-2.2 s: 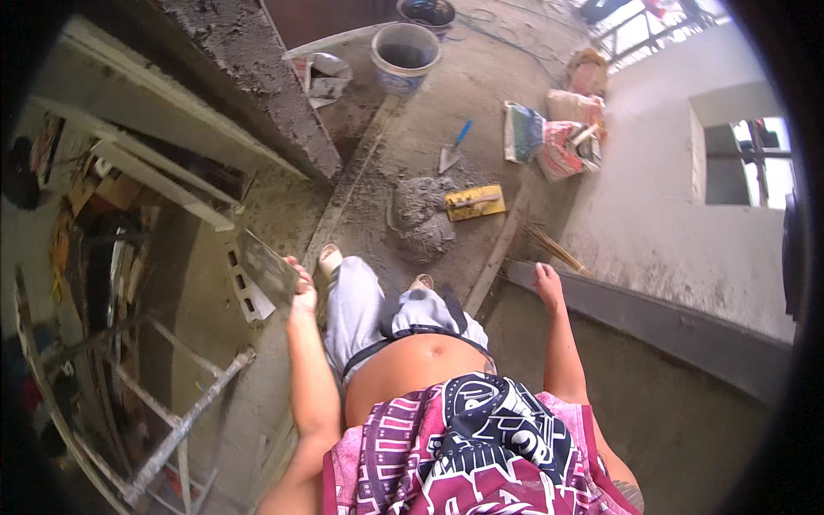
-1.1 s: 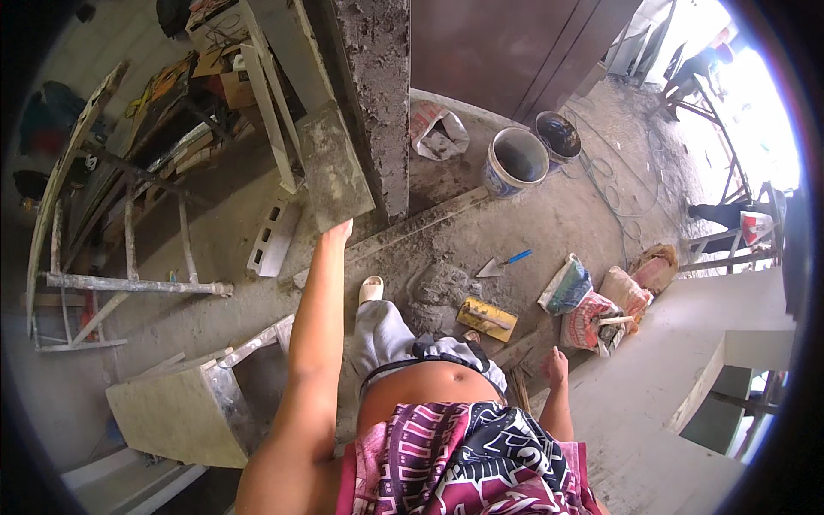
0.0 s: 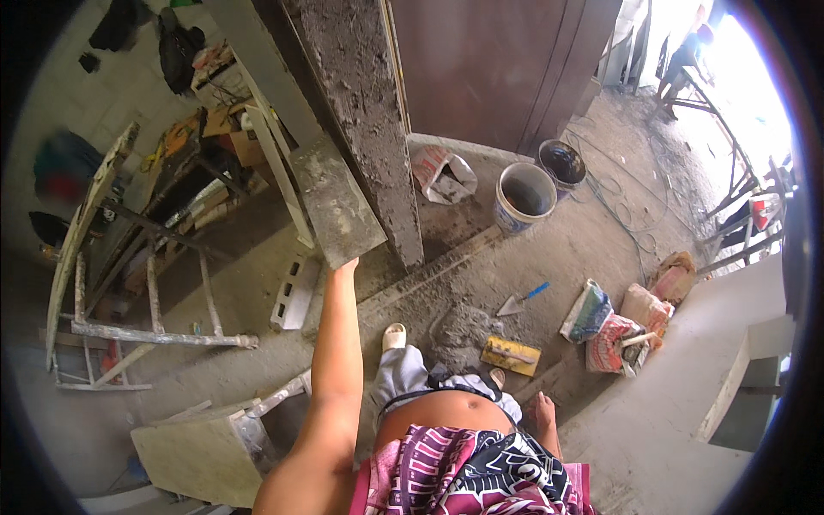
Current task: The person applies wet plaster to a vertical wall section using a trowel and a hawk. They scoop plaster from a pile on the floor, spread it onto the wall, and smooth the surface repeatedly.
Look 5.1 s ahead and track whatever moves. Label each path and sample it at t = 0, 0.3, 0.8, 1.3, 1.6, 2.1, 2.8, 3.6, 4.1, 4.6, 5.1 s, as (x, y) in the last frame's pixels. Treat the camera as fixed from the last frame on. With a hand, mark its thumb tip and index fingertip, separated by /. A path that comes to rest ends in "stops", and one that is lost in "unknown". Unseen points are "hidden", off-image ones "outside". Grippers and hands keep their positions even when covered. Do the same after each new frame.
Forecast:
rectangular steel plastering trowel with wooden handle: (336, 202) (331, 177) (336, 189) (358, 216) (358, 209) (367, 216) (372, 218) (357, 271) (332, 258) (356, 255) (368, 226)
left hand: (336, 207)/(336, 200) (324, 186)/(325, 178) (333, 199)/(333, 190) (350, 216)/(352, 207) (357, 214)/(360, 205) (363, 212)/(367, 202) (370, 226)/(374, 217) (360, 273)/(365, 266) (344, 268)/(348, 259) (354, 262)/(346, 248) (364, 232)/(346, 223)
right hand: (538, 392)/(531, 399) (533, 387)/(526, 395) (542, 380)/(534, 386) (544, 395)/(537, 402) (550, 392)/(543, 399) (554, 384)/(551, 388) (556, 396)/(555, 400) (465, 420)/(470, 424) (454, 354)/(456, 355) (454, 303)/(454, 303) (463, 297)/(462, 298)

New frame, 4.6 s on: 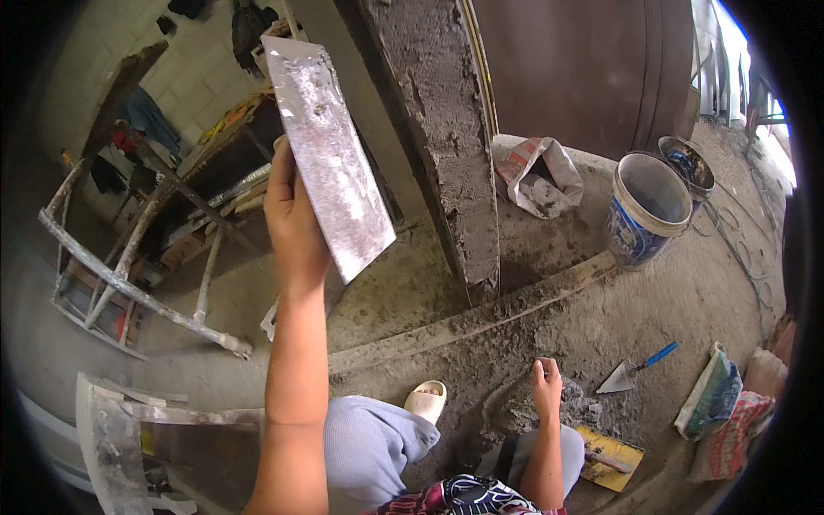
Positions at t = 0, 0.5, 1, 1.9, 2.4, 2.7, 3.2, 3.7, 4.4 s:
rectangular steel plastering trowel with wooden handle: (326, 154) (353, 70) (360, 66) (361, 58) (360, 54) (359, 37) (368, 68) (378, 79) (369, 79)
left hand: (312, 163)/(307, 135) (336, 69)/(304, 58) (342, 64)/(312, 55) (340, 52)/(316, 47) (342, 49)/(313, 41) (334, 33)/(305, 27) (349, 64)/(321, 56) (359, 74)/(328, 65) (350, 74)/(327, 64)
right hand: (539, 364)/(538, 364) (554, 357)/(552, 359) stops

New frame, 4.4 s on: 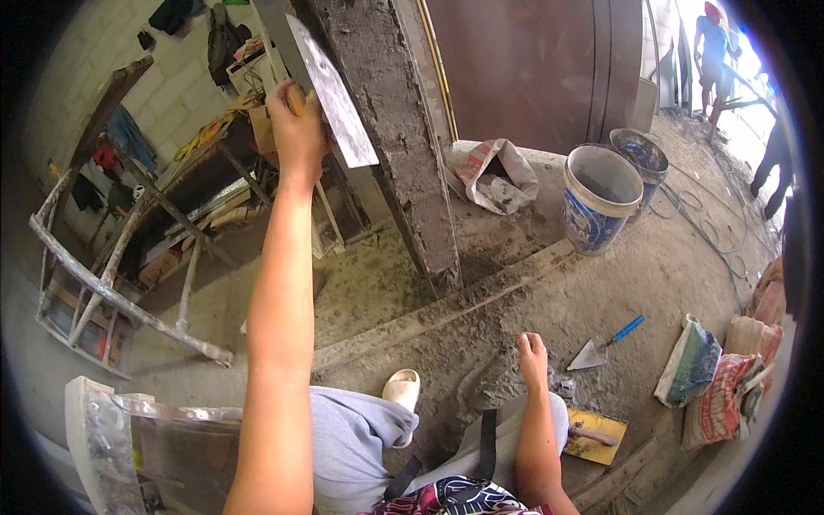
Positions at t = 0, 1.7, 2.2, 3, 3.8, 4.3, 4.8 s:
rectangular steel plastering trowel with wooden handle: (331, 94) (352, 143) (362, 150) (359, 145) (369, 197) (376, 200) (380, 198)
left hand: (317, 91)/(299, 83) (336, 139)/(310, 125) (354, 148)/(330, 138) (346, 145)/(321, 131) (358, 197)/(339, 185) (371, 200)/(349, 188) (371, 198)/(348, 185)

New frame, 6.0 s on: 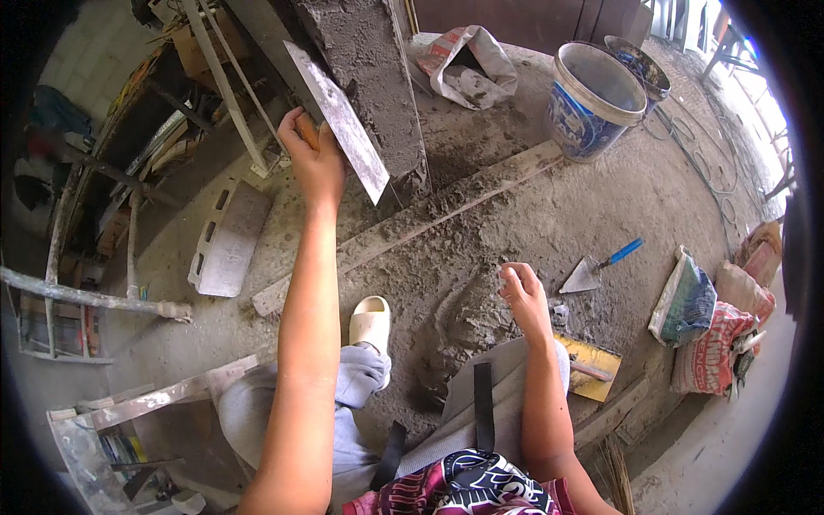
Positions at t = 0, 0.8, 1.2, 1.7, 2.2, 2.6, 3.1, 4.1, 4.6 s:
rectangular steel plastering trowel with wooden handle: (336, 122) (347, 143) (349, 147) (351, 150) (354, 150) (374, 194) (347, 187) (265, 125) (318, 157)
left hand: (326, 121)/(299, 109) (337, 145)/(312, 132) (338, 148)/(313, 135) (340, 152)/(317, 138) (343, 151)/(321, 139) (363, 189)/(344, 179) (319, 175)/(312, 178) (251, 118)/(256, 120) (335, 169)/(332, 167)
right hand: (508, 270)/(504, 270) (512, 279)/(507, 277) (509, 281)/(505, 279) (514, 283)/(509, 281) (513, 282)/(508, 280) (518, 285)/(513, 283) (497, 272)/(492, 271) (458, 283)/(471, 276) (351, 181)/(368, 183)

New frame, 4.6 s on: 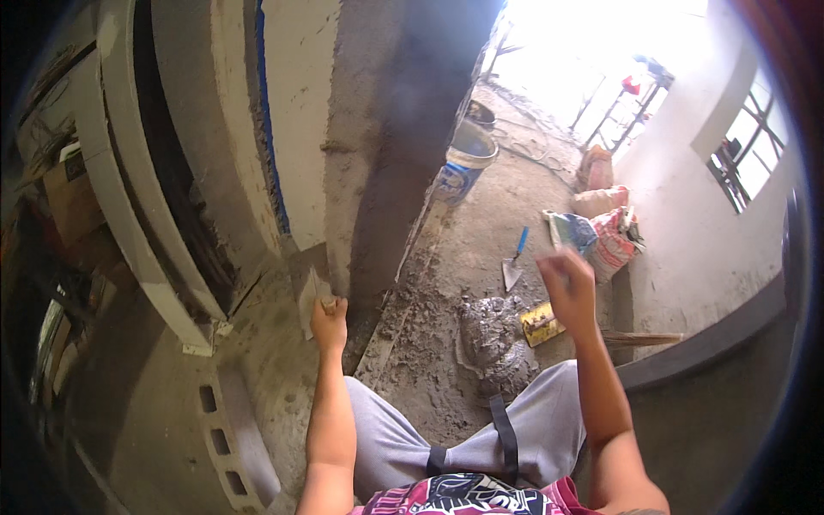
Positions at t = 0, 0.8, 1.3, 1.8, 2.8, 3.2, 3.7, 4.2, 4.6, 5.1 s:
rectangular steel plastering trowel with wooden handle: (315, 300) (279, 325) (274, 311) (257, 344) outside outside outside outside (348, 14) (357, 13)
left hand: (344, 302)/(336, 303) (306, 324)/(298, 327) (298, 328)/(287, 326) (277, 339)/(267, 341) (347, 115)/(330, 52) (380, 6)/outside outside outside (346, 91)/(381, 41) (355, 85)/(386, 37)
right hand: (545, 263)/(545, 261) outside (618, 55)/(620, 58) (365, 301)/(369, 294) (499, 210)/(488, 207) (512, 216)/(501, 212) (517, 215)/(507, 211) (525, 216)/(514, 212) (532, 218)/(523, 213) (535, 219)/(525, 215)

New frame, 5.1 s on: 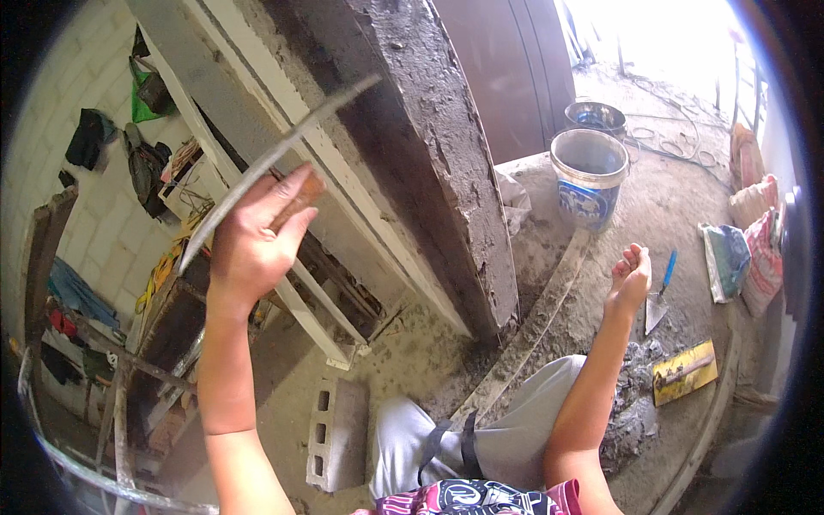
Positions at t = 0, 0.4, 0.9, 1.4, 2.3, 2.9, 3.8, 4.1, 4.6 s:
rectangular steel plastering trowel with wooden handle: (270, 160) (274, 157) (281, 152) (296, 175) (280, 171) (308, 182) (331, 221) (325, 208) (325, 218)
left hand: (302, 204)/(304, 159) (308, 210)/(309, 164) (318, 204)/(320, 159) (329, 215)/(329, 174) (305, 203)/(309, 161) (341, 223)/(343, 185) (358, 257)/(363, 219) (356, 245)/(358, 206) (345, 244)/(354, 212)

